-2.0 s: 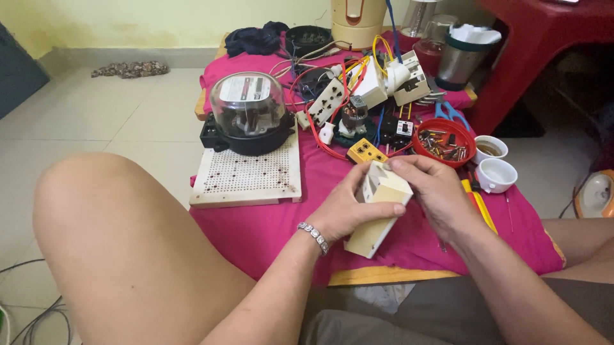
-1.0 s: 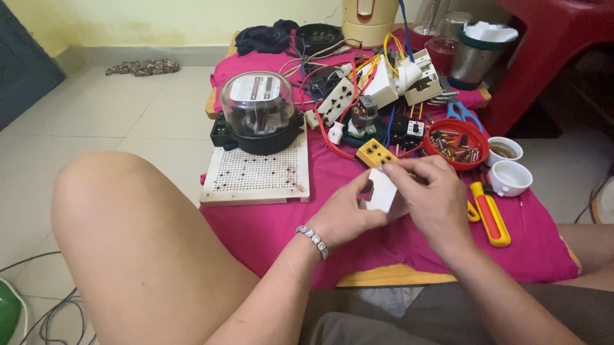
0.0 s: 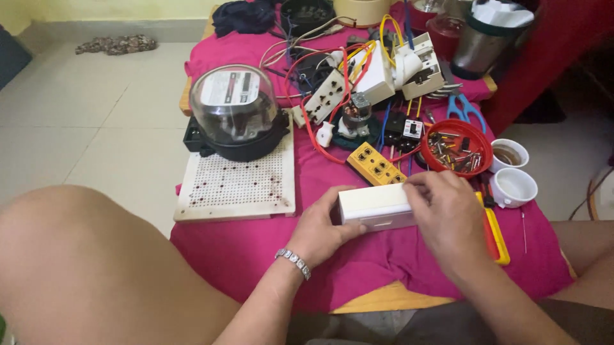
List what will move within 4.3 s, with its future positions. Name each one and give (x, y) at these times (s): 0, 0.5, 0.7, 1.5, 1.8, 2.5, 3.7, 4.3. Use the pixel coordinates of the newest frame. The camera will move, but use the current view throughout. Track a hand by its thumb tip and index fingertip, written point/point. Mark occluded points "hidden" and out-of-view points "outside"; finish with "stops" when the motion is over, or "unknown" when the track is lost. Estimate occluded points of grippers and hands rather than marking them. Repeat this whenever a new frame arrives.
white switch box with cream base: (378, 207) (373, 202) (356, 202) (358, 202) (357, 201) (355, 204) (367, 195) (318, 183)
left hand: (363, 232)/(354, 192) (368, 226)/(358, 188) (368, 223)/(363, 189) (364, 225)/(359, 190) (367, 224)/(360, 187) (367, 227)/(356, 193) (337, 185)/(348, 184) (292, 147)/(290, 163)
right hand: (407, 191)/(409, 186) (391, 181)/(392, 176) (369, 188)/(368, 186) (368, 184)/(367, 179) (354, 186)/(355, 182) (357, 194)/(356, 190) (465, 180)/(457, 177) (365, 183)/(356, 192)

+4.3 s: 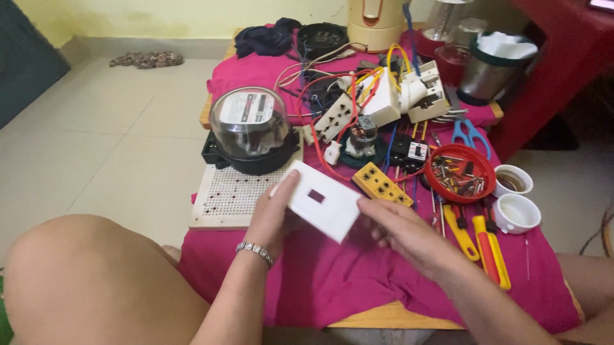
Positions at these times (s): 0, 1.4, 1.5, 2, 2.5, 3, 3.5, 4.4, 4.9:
white switch box with cream base: (321, 201) (246, 192) stops
white switch box with cream base: (381, 98) (381, 98) (381, 98) (381, 98) (381, 98) (381, 98) (381, 98) (382, 94) (440, 101)
white lamp holder with yellow wires and plug: (412, 90) (412, 90) (407, 88) (405, 99) (357, 183) (336, 168) (322, 164) (327, 173) (330, 177)
left hand: (296, 168)/(295, 181) (351, 209)/(355, 183) (349, 205)/(351, 181) (351, 201)/(352, 179) (364, 206)/(353, 171) (324, 171)/(337, 179) (310, 169)/(328, 181) (334, 177)/(315, 160) (333, 192)/(317, 161)
right hand: (365, 203)/(357, 211) (400, 106)/(406, 116) (400, 101)/(416, 107) (431, 98)/(427, 110) (382, 182)/(378, 192) (394, 138)/(395, 142) (386, 119)/(381, 113) (393, 92)/(405, 111) (483, 102)/(471, 124)

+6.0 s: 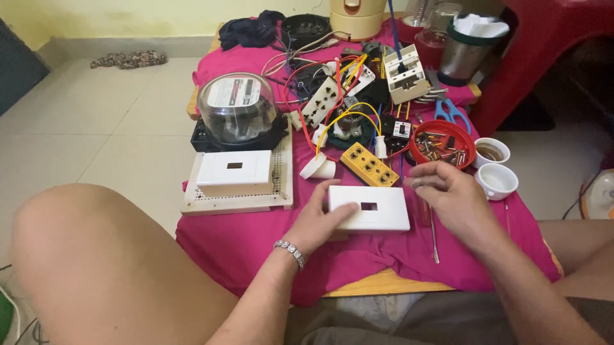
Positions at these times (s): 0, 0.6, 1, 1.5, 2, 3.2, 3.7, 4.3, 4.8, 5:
white switch box with cream base: (368, 210) (367, 205) (343, 204) (342, 209) (368, 208) (368, 207) (368, 207) (364, 207) stops
small gray scrap of sandpaper: (407, 181) (383, 187) (386, 188) (389, 190) (392, 192) (396, 185) (411, 209) (398, 202) (399, 210) hidden
left hand: (365, 205)/(345, 180) (364, 231)/(340, 187) (365, 231)/(340, 187) (366, 233)/(343, 187) (366, 233)/(342, 190) (358, 232)/(339, 191) (359, 231)/(341, 190) (355, 233)/(333, 187) stops
right hand: (421, 196)/(410, 170) (388, 194)/(385, 187) (338, 190)/(342, 185) (337, 193)/(340, 191) (398, 200)/(398, 193) (402, 188)/(402, 185) (416, 205)/(414, 191) (402, 211)/(402, 202) (405, 217)/(407, 212) (379, 221)/(380, 218)

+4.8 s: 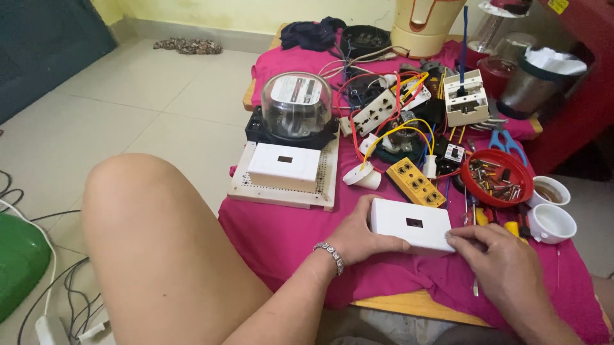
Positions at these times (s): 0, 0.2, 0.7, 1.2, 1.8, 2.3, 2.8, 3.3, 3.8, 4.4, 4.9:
white switch box with cream base: (413, 226) (409, 223) (408, 220) (414, 225) (416, 228) (416, 228) (414, 227) (416, 228) (415, 226) (394, 222) (390, 218)
small gray scrap of sandpaper: (448, 235) hidden hidden hidden (448, 221) (449, 219) (430, 218) hidden hidden hidden hidden
right hand: (454, 244)/(456, 239) (427, 243)/(427, 239) (412, 242)/(411, 236) (451, 239)/(450, 234) (457, 223)/(454, 207) (453, 228)/(449, 215) (434, 226)/(433, 214) (451, 214)/(451, 209) (459, 218)/(461, 218) (398, 204)/(397, 198) (392, 222)/(390, 215)

